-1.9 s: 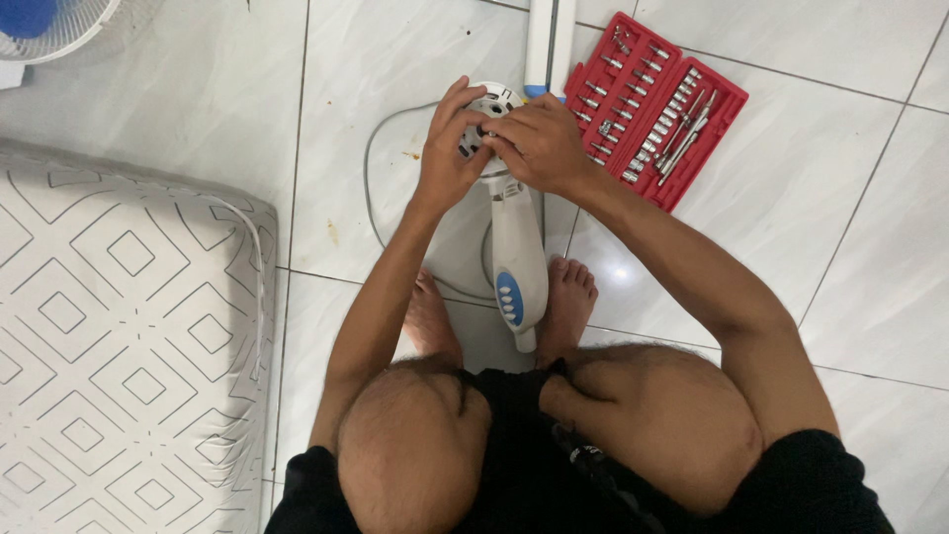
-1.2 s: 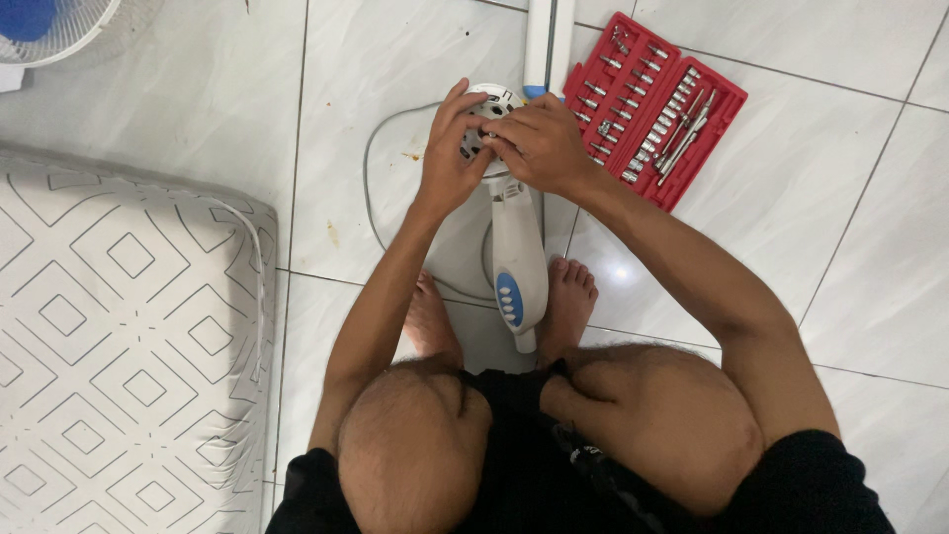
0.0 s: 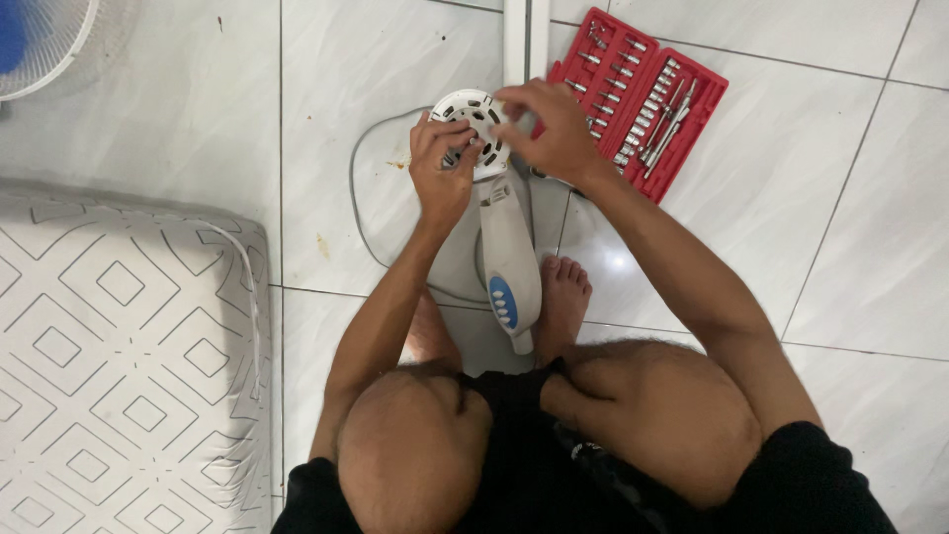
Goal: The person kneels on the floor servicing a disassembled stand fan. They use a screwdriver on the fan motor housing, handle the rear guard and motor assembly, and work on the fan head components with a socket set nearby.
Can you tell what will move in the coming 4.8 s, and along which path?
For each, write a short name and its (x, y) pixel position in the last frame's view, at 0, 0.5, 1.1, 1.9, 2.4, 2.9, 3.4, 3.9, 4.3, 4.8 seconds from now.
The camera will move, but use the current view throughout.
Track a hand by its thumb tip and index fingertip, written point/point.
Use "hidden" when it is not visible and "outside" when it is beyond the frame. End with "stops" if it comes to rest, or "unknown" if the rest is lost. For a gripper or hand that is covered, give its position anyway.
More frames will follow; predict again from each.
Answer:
white fan motor assembly with blue control panel: (498, 206) (491, 207) (489, 210) (489, 210) (491, 220) (494, 231) (489, 228) (484, 219) stops
left hand: (477, 144)/(472, 137) (474, 141)/(465, 138) (468, 144)/(463, 139) (471, 146)/(466, 142) (471, 159)/(465, 157) (476, 174)/(472, 171) (465, 169)/(465, 167) (460, 159)/(457, 155) stops
right hand: (501, 132)/(504, 101) (619, 47)/(624, 38) (587, 27)/(584, 26) (591, 31)/(588, 14) (596, 27)/(599, 19) (607, 42)/(604, 30) (593, 40)/(603, 37) (479, 151)/(487, 121) (478, 154)/(481, 128) (486, 158)/(481, 130)

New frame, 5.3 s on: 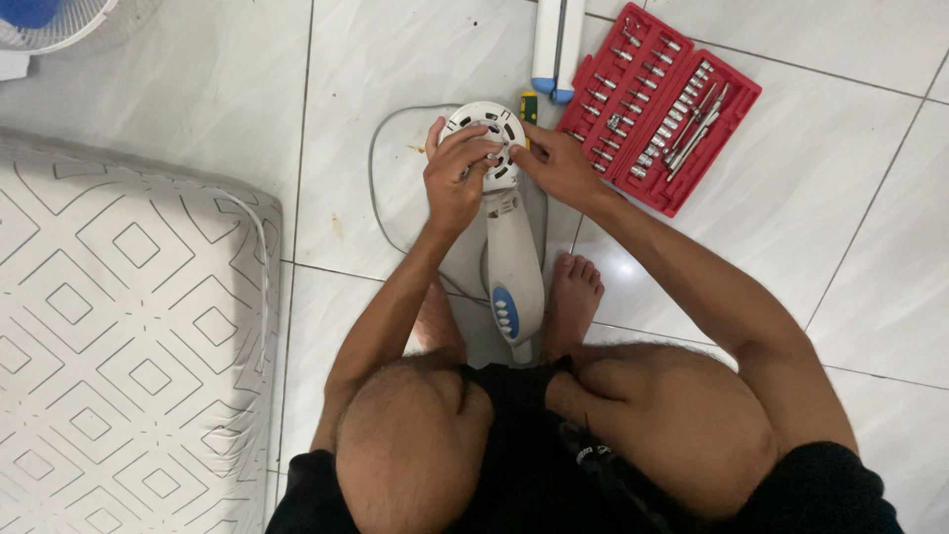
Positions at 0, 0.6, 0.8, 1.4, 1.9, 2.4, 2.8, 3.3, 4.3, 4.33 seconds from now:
right hand: (512, 151)/(507, 124) (511, 157)/(514, 118) (507, 163)/(513, 122) (509, 164)/(513, 128) (556, 120)/(544, 116) (495, 133)/(485, 119) (491, 138)/(491, 128) (488, 144)/(485, 131) (505, 154)/(491, 142) (504, 155)/(490, 142)

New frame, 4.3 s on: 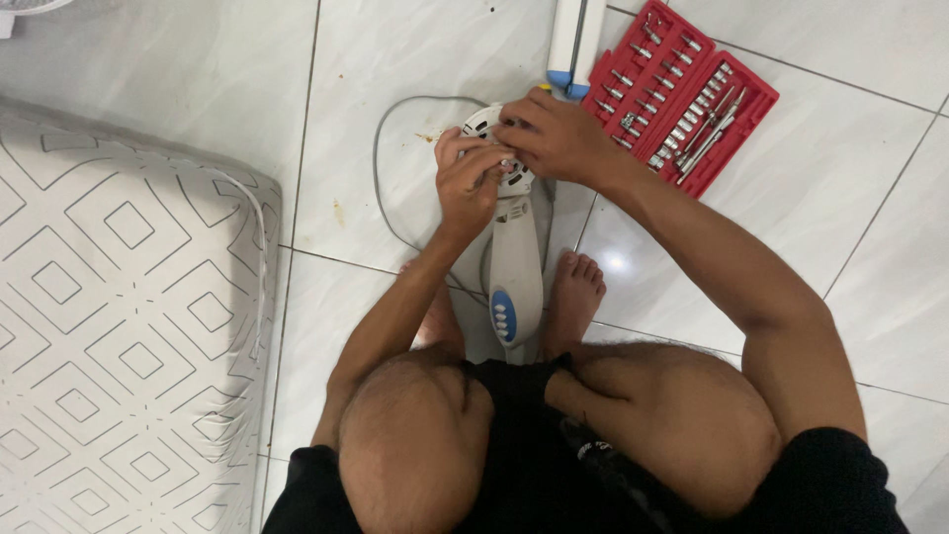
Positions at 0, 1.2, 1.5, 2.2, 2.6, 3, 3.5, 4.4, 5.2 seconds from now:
green and yellow screwdriver: (544, 90) (544, 90) (544, 90) (544, 90) (548, 116) (624, 57) (640, 107) hidden (570, 141)
right hand: (513, 145)/(500, 131) (514, 162)/(497, 143) (515, 166)/(500, 149) (539, 113)/(546, 104) (525, 116)/(552, 111) (625, 42)/(617, 24) (643, 80)/(619, 46) (613, 77)/(589, 47) (536, 118)/(567, 36)

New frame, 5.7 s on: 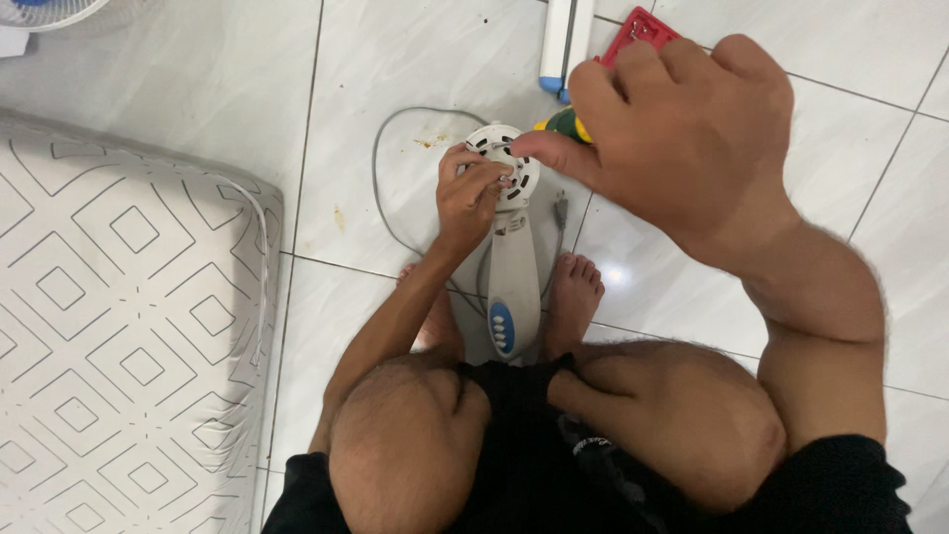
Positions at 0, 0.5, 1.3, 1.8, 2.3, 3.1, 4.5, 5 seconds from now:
green and yellow screwdriver: (555, 128) (545, 138) (542, 154) (542, 146) (560, 148) (559, 156) (536, 190) (529, 162)
right hand: (541, 149)/(621, 101) (536, 152)/(562, 86) (540, 178)/(608, 140) (522, 182)/(607, 122) (536, 200)/(546, 140) (538, 189)/(535, 143) (521, 234)/(575, 172) (528, 182)/(506, 167)

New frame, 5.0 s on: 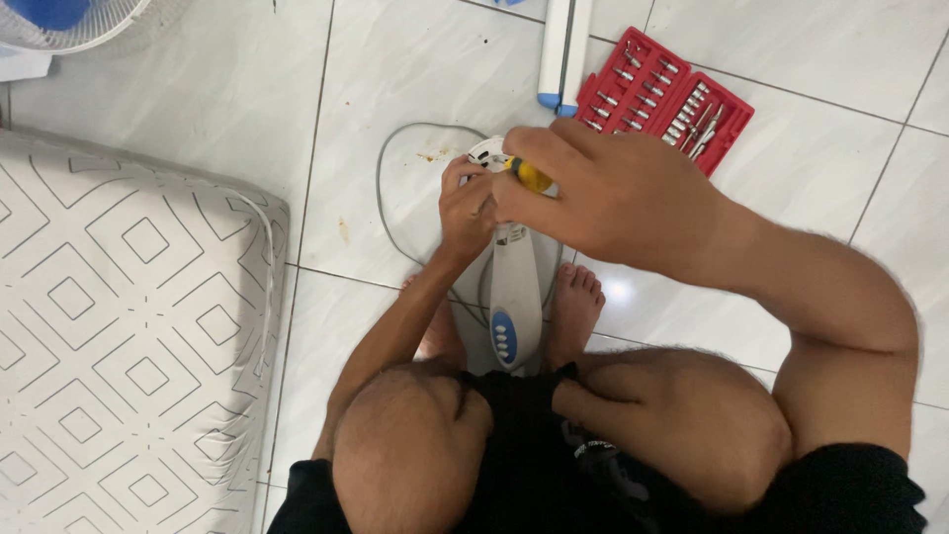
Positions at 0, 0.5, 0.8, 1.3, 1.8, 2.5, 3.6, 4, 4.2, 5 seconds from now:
green and yellow screwdriver: (526, 172) (531, 177) (520, 189) (549, 160) (541, 178) (523, 166) (528, 178) (557, 141) (540, 170) (532, 169)
right hand: (526, 191)/(504, 176) (512, 212)/(554, 134) (525, 206)/(547, 171) (543, 209)/(525, 153) (517, 205)/(525, 167) (535, 172)/(500, 151) (538, 204)/(552, 164) (537, 182)/(529, 139) (569, 195)/(558, 156) (530, 197)/(552, 135)

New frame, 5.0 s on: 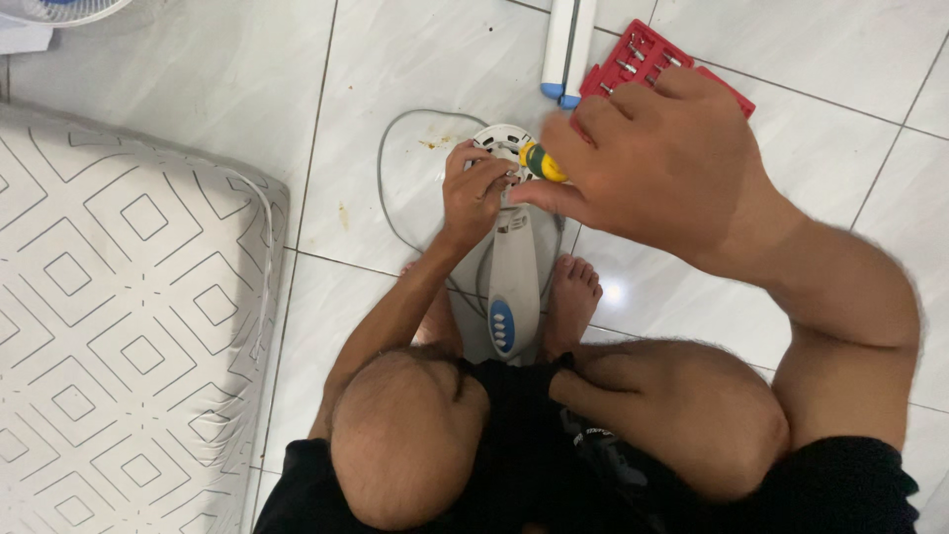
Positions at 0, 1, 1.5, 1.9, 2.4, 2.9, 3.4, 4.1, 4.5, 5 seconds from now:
white fan motor assembly with blue control panel: (512, 234) (513, 235) (514, 235) (515, 235) (518, 234) (520, 236) (519, 217) (509, 212) (522, 214) (521, 217)
green and yellow screwdriver: (537, 159) (537, 152) (542, 147) (536, 168) (538, 185) (566, 163) (592, 116) (585, 111) (590, 108) (598, 114)
left hand: (508, 176)/(513, 167) (504, 174)/(512, 167) (507, 177)/(514, 169) (511, 176)/(516, 167) (515, 174)/(518, 167) (521, 178)/(524, 173) (532, 153)/(534, 142) (526, 148)/(527, 136) (535, 147)/(538, 133) (539, 153)/(543, 146)
right hand: (534, 187)/(558, 125) (536, 179)/(592, 130) (528, 177)/(598, 160) (544, 205)/(566, 174) (532, 201)/(552, 155) (566, 185)/(576, 148) (593, 130)/(614, 100) (584, 128)/(612, 110) (559, 112)/(636, 123) (587, 150)/(598, 89)

